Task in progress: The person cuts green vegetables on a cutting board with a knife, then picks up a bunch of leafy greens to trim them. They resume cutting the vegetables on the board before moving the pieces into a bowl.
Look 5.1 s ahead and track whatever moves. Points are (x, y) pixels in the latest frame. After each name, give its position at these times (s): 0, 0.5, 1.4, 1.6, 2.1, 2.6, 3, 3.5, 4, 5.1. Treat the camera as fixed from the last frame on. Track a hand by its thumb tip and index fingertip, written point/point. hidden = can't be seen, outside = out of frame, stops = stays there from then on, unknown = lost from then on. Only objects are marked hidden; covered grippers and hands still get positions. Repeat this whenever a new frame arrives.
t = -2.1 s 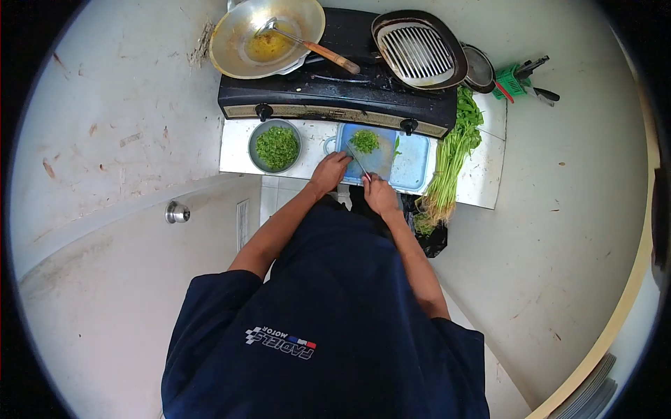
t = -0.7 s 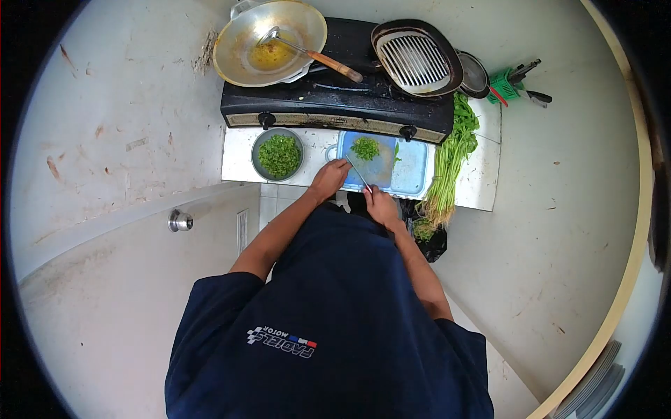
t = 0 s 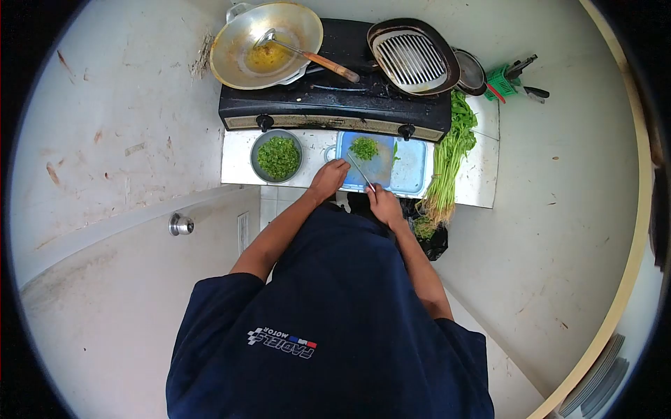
red-handled kitchen knife: (365, 178) (359, 177) (359, 179) (361, 178) (353, 175) (357, 180) (352, 176) (355, 180) (351, 178) (357, 181)
right hand: (368, 189)/(375, 191) (361, 185)/(368, 187) (360, 187)/(367, 191) (362, 187)/(369, 192) (355, 184)/(363, 186) (358, 187)/(365, 190) (354, 184)/(362, 186) (357, 189)/(364, 190) (351, 185)/(360, 187) (358, 190)/(367, 192)

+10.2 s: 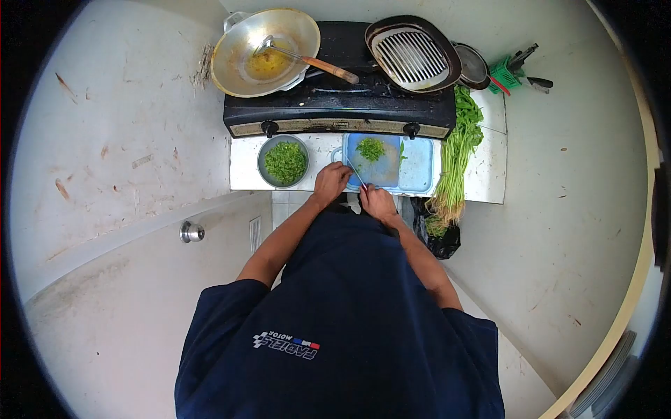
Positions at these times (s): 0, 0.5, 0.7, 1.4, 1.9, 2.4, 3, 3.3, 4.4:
red-handled kitchen knife: (360, 179) (358, 178) (360, 179) (357, 178) (360, 181) (357, 180) (360, 181) (358, 184) (369, 165)
left hand: (348, 175)/(350, 174) (349, 176)/(350, 172) (348, 176)/(350, 173) (347, 176)/(348, 173) (346, 177)/(349, 174) (346, 177)/(347, 174) (345, 177)/(347, 175) (345, 178)/(348, 175) (354, 178)/(356, 161)
right hand: (361, 190)/(371, 194) (359, 188)/(368, 192) (360, 189)/(370, 193) (358, 188)/(368, 191) (361, 190)/(370, 193) (359, 190)/(369, 193) (360, 191)/(371, 194) (359, 194)/(369, 196) (374, 177)/(383, 177)

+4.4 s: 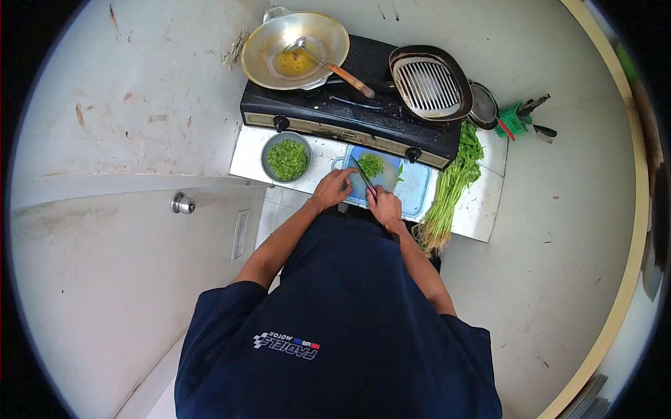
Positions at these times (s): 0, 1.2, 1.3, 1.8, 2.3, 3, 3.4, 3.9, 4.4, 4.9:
red-handled kitchen knife: (366, 179) (380, 181) (381, 180) (384, 169) (378, 187) (369, 191) (367, 191) (371, 189) (365, 193) (368, 195)
left hand: (350, 188)/(355, 173) (374, 195)/(383, 174) (373, 192)/(378, 167) (370, 194)/(375, 169) (359, 184)/(358, 176) (358, 186)/(359, 183) stops
right hand: (369, 192)/(377, 194) (387, 196)/(391, 194) (385, 193)/(390, 195) (387, 184)/(382, 199) (381, 195)/(384, 198) (374, 201)/(381, 206) stops

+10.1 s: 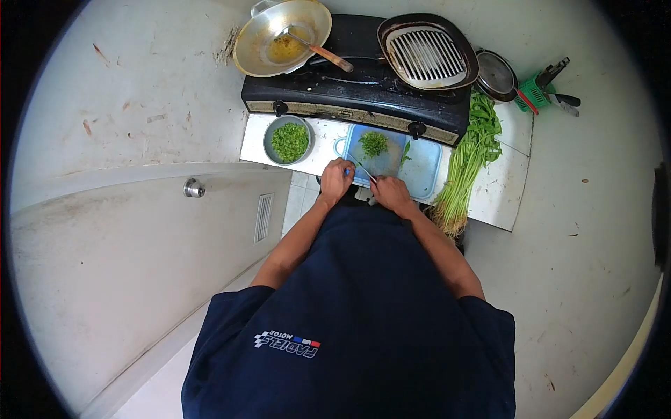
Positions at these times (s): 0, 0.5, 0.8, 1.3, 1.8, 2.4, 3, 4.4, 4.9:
left hand: (351, 170)/(352, 169) (351, 171)/(352, 169) (350, 173)/(351, 171) (348, 178)/(353, 171) (346, 175)/(353, 170) (347, 177)/(354, 170) (349, 188)/(353, 172) (345, 185)/(353, 169) (345, 183)/(352, 168)

